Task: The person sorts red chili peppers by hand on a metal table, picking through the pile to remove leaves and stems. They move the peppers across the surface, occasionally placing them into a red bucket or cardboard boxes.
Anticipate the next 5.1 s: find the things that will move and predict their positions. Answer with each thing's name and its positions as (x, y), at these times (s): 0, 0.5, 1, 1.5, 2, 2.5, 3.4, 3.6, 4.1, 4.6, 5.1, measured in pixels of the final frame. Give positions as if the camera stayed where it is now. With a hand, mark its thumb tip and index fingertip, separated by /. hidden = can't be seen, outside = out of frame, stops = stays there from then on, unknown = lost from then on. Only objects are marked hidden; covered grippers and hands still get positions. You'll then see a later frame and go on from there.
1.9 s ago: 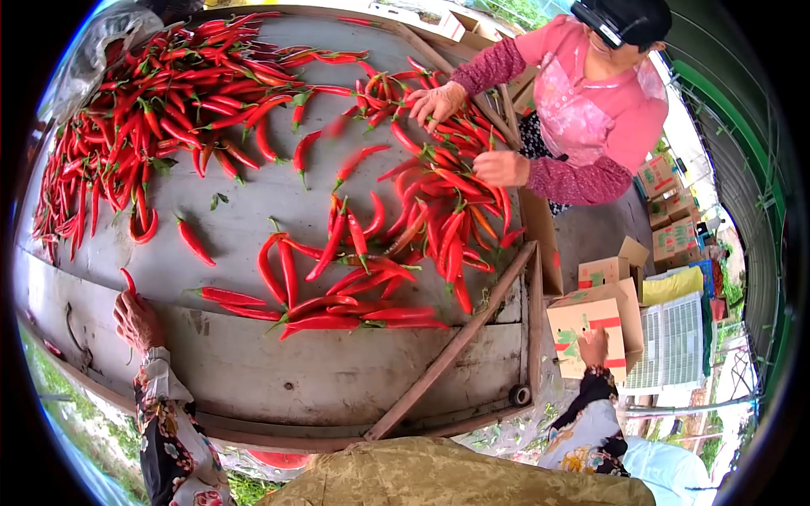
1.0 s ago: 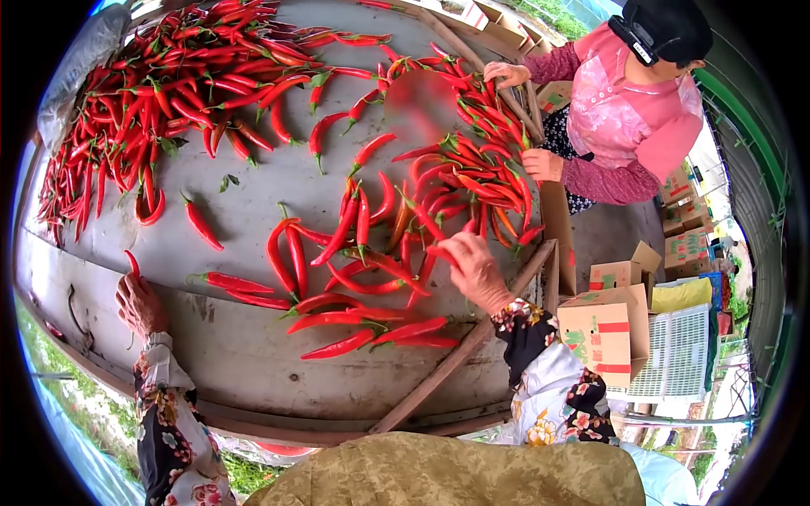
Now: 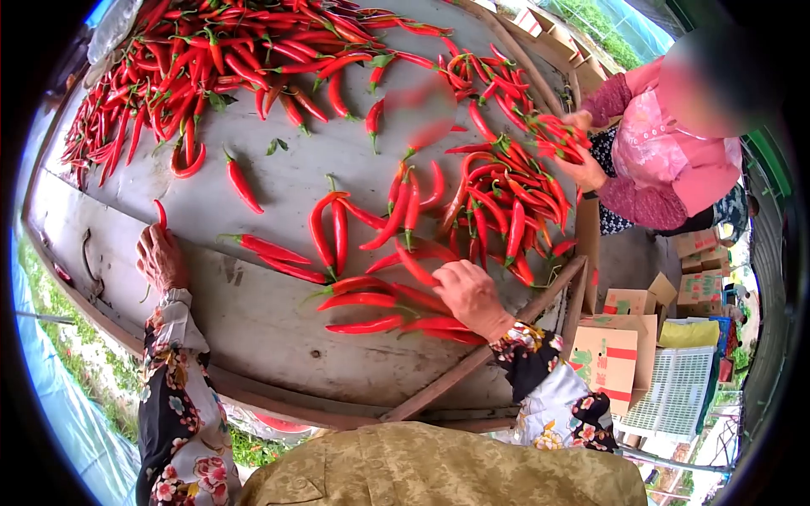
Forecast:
small thin red chili: (162, 214) (161, 214) (162, 213) (161, 213) (162, 214) (162, 216) (160, 215) (161, 216) (161, 220) (158, 224) (306, 352)
hooked red chili: (318, 228) (318, 228) (318, 228) (318, 228) (348, 192) (441, 232) (441, 232) (441, 232) (441, 232) (441, 232) hidden
slender red chili: (340, 235) (340, 235) (340, 235) (340, 235) (368, 207) (459, 247) (459, 247) (459, 247) (459, 247) (459, 247) hidden
pair of straight red chilies: (282, 258) (282, 258) (282, 258) (282, 258) (296, 229) (400, 251) stops
curved red chili: hidden hidden hidden hidden hidden hidden hidden hidden hidden (500, 235) (334, 335)
left hand: (166, 231)/(159, 228) (168, 232)/(160, 229) (167, 232)/(159, 227) (166, 234)/(160, 229) (165, 232)/(159, 227) (165, 234)/(157, 228) (165, 235)/(159, 229) (165, 234)/(158, 229) (162, 238)/(155, 230) (162, 240)/(157, 233) (344, 376)/(337, 346)
right hand: (439, 285)/(441, 275) (494, 223)/(515, 192) (410, 281)/(399, 261) (419, 175)/(414, 144) (317, 253)/(309, 221) (455, 183)/(468, 178) (612, 331)/(612, 330) (560, 230)/(563, 227) (459, 162)/(460, 161) (510, 265)/(526, 255) (382, 368)/(378, 346)

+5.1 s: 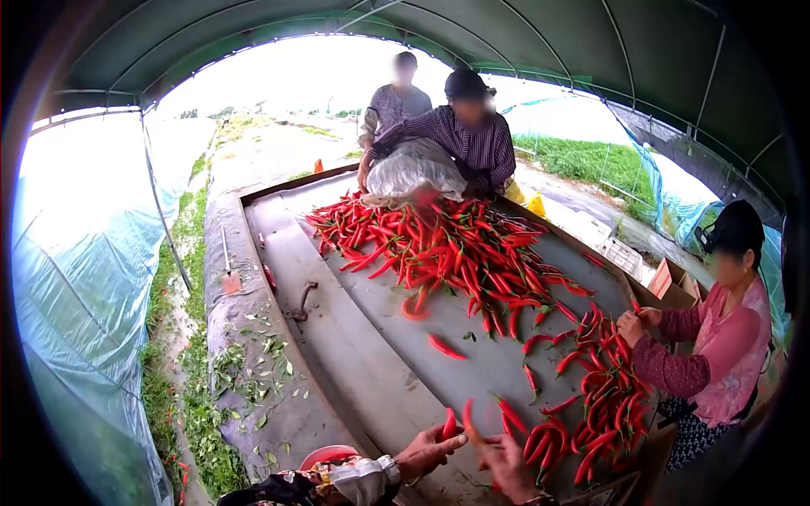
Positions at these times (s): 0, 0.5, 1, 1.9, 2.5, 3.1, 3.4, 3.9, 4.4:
small thin red chili: (449, 424) (289, 440) hidden hidden hidden hidden hidden hidden hidden
U-shaped red chili: (415, 315) (415, 315) (415, 315) (415, 315) (419, 332) hidden hidden hidden hidden
curved red chili: (470, 423) (300, 445) hidden hidden hidden hidden hidden hidden hidden
bunch of red chilies: hidden hidden hidden (460, 269) (489, 294) (498, 315) (499, 319) (529, 333) (511, 379)
left hand: (464, 440)/(462, 434) (312, 455)/(300, 443) (312, 402)/(304, 375) (451, 256)/(444, 243) (482, 347)/(498, 331) (484, 292)/(486, 270) (494, 303)/(497, 270) (518, 377)/(530, 348) (500, 421)/(516, 405)
right hand: (483, 448)/(484, 442) (470, 475)/(475, 469) (523, 469)/(529, 469) (518, 445)/(527, 454) (517, 456)/(526, 460) (515, 456)/(527, 461) (516, 458)/(528, 460) (518, 455)/(529, 460) (528, 451)/(539, 455)

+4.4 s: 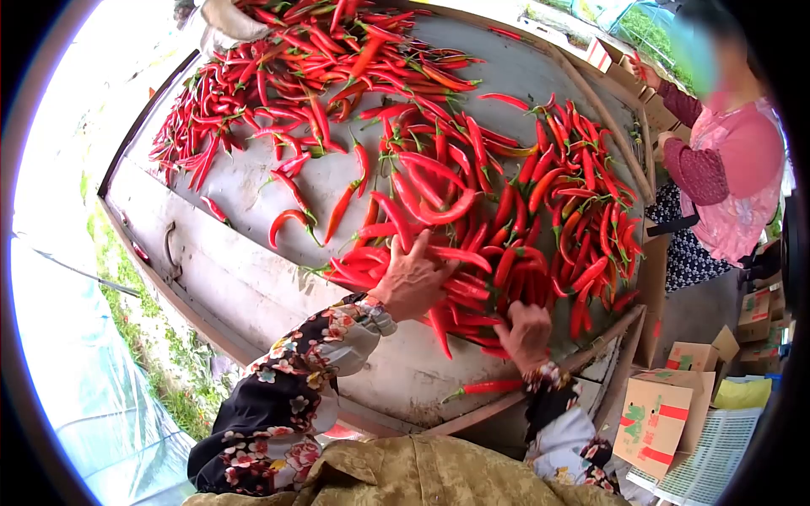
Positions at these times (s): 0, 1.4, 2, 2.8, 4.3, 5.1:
bunch of red chilies: (430, 228) (391, 252) (401, 266) (401, 266) hidden hidden
leafy green sprig: hidden hidden (496, 304) (463, 398) (634, 369) hidden
orange-red chili: hidden hidden (462, 334) (492, 390) (458, 413) hidden
left hand: (440, 292)/(456, 261) (304, 308)/(278, 266) (403, 363)/(410, 355) (460, 430)/(485, 409) (502, 485)/(527, 478) (304, 277)/(279, 242)
right hand: (497, 317)/(513, 321) (454, 241)/(453, 238) (550, 298)/(540, 293) (494, 421)/(496, 409) (632, 384)/(625, 384) (614, 338)/(616, 333)

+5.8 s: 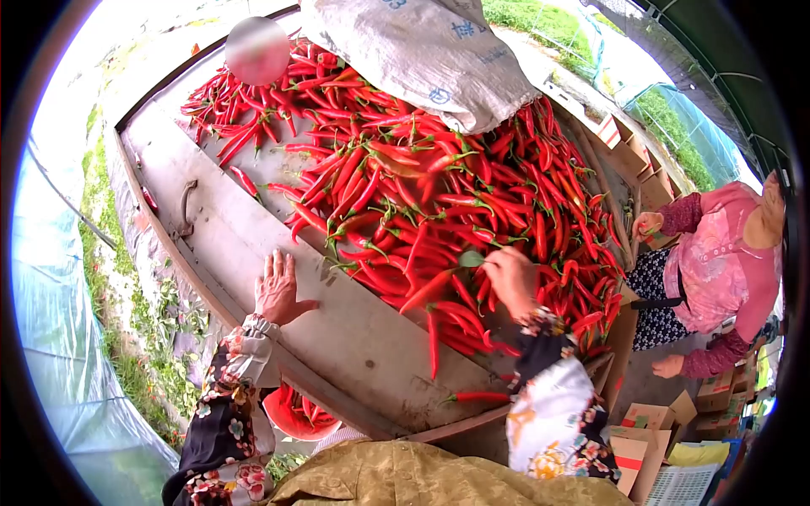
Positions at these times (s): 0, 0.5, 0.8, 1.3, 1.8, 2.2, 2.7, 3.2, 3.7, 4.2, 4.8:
handful of red chilies: hidden hidden (445, 311) (487, 340) (563, 350) (539, 336) (525, 341) (525, 341) (525, 341) hidden hidden
slim red chili: hidden hidden hidden hidden (573, 366) (568, 403) (568, 403) (583, 418) (634, 354) hidden hidden
handful of red chilies: hidden hidden hidden hidden hidden hidden hidden hidden (534, 286) (534, 288) (550, 338)
right hand: (487, 265)/(492, 264) (596, 434)/(602, 424) (457, 343)/(467, 312) (484, 328)/(481, 306) (578, 330)/(587, 316) (581, 317)/(589, 303) (549, 395)/(568, 393) (558, 409)/(566, 404) (593, 374)/(601, 365) (525, 275)/(528, 257) (559, 347)/(547, 328)

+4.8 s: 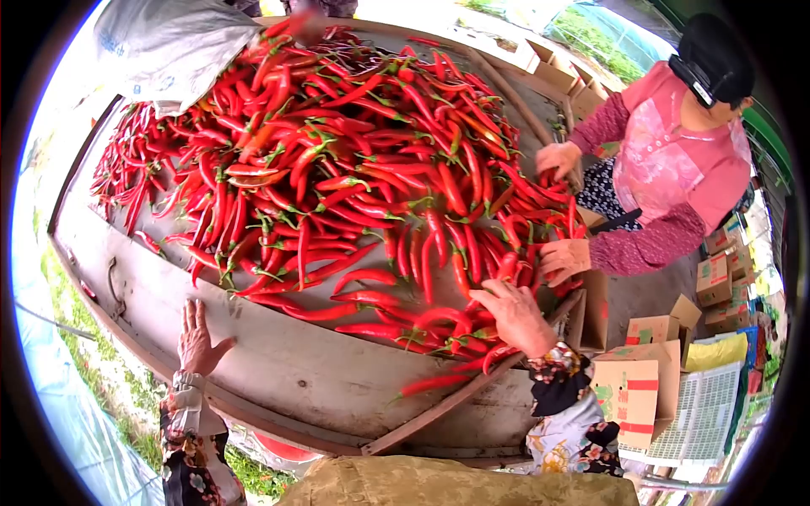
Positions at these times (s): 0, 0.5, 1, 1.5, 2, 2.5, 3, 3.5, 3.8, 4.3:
handful of red chilies: (487, 304) (488, 273) (475, 290) (453, 330) (453, 316) (453, 300) (467, 308) (489, 291) (474, 273) hidden
right hand: (500, 311)/(478, 295) (388, 264)/(402, 217) (472, 279)/(483, 258) (444, 252)/(448, 226) (369, 307)/(367, 276) (445, 270)/(444, 264) (489, 282)/(474, 267) (499, 271)/(516, 239) (357, 271)/(356, 231) (316, 284)/(292, 249)

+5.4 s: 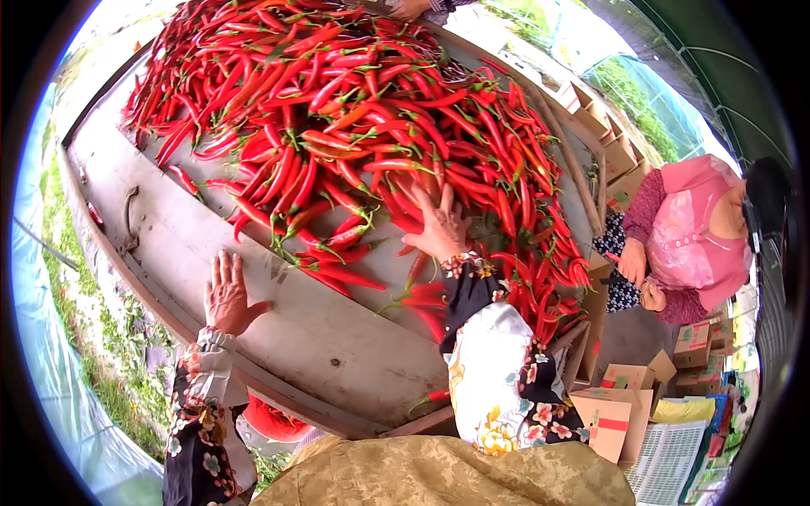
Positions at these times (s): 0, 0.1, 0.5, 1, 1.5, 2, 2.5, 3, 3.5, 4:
handful of red chilies: (411, 196) (413, 208) (453, 274) (521, 302) (521, 286) (532, 288) (532, 288) (532, 288) (532, 288) hidden
long orange-red chili: hidden hidden hidden (429, 288) (429, 288) (435, 261) (478, 299) (493, 335) (494, 328) hidden
right hand: (409, 240)/(419, 187) (419, 239)/(422, 201) (461, 314)/(468, 280) (539, 299)/(525, 286) (534, 282)/(561, 252) (435, 290)/(435, 276) (480, 322)/(469, 313) (488, 374)/(493, 347) (494, 360)/(498, 345) (549, 408)/(565, 411)

